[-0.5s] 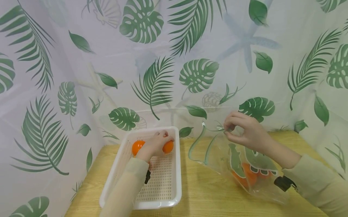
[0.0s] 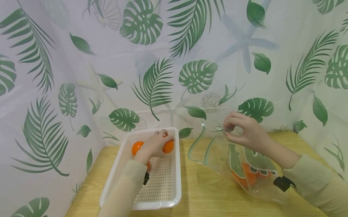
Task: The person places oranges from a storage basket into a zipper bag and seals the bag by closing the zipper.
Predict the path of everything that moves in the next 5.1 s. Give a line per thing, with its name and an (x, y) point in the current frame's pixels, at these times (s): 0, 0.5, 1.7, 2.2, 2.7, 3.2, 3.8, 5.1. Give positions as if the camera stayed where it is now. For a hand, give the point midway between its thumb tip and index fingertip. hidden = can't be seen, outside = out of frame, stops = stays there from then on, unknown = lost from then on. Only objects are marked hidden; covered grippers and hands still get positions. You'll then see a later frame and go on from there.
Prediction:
orange: (168, 145) (167, 144) (174, 137) (184, 144) (188, 139) (199, 148) (200, 149) (204, 157)
left hand: (175, 144) (175, 142) (184, 140) (190, 141) (194, 142) (199, 143) (206, 146) (207, 149)

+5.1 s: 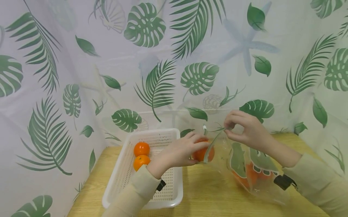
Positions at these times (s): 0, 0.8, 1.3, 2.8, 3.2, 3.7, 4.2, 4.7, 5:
orange: (204, 151) (238, 168) stops
left hand: (208, 149) (204, 150) (198, 151) (183, 153) (177, 155) (168, 154) (162, 152) (159, 155) (156, 158)
right hand: (227, 128) (229, 128) (229, 128) (231, 121) (230, 121) (230, 123) stops

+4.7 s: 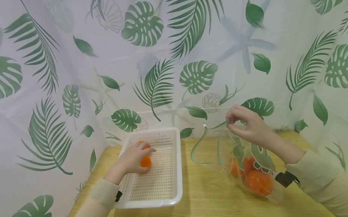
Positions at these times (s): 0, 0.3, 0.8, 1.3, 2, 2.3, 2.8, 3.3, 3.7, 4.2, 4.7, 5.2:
orange: (144, 163) (144, 163) (143, 164) (143, 164) (144, 164) (144, 165) (147, 166) (147, 163) (149, 160) (152, 156) (158, 156) (164, 154)
left hand: (159, 155) (156, 157) (155, 160) (155, 161) (155, 161) (155, 160) (157, 162) (158, 161) (158, 157) (161, 154) (166, 154) (171, 152)

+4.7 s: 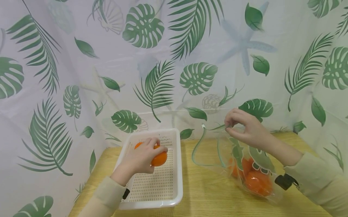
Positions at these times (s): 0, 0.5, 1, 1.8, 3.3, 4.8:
orange: (158, 156) (165, 154) (172, 152) (183, 148) (204, 143) (224, 164)
left hand: (166, 154) (172, 153) (178, 151) (188, 147) (207, 143) (211, 149)

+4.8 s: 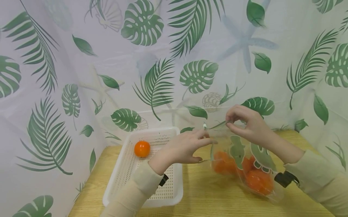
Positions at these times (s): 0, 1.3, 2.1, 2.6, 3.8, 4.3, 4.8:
left hand: (212, 148) (193, 147) (183, 147) (176, 147) (158, 142) (155, 144) (155, 147)

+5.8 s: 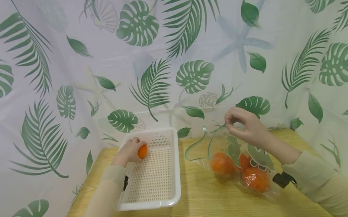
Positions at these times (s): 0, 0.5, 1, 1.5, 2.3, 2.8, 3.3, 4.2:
orange: (141, 151) (141, 154) (141, 155) (142, 154) (146, 149) (151, 144) (158, 141) (169, 138)
left hand: (152, 149) (152, 151) (152, 152) (153, 151) (157, 148) (160, 143) (167, 140) (177, 138)

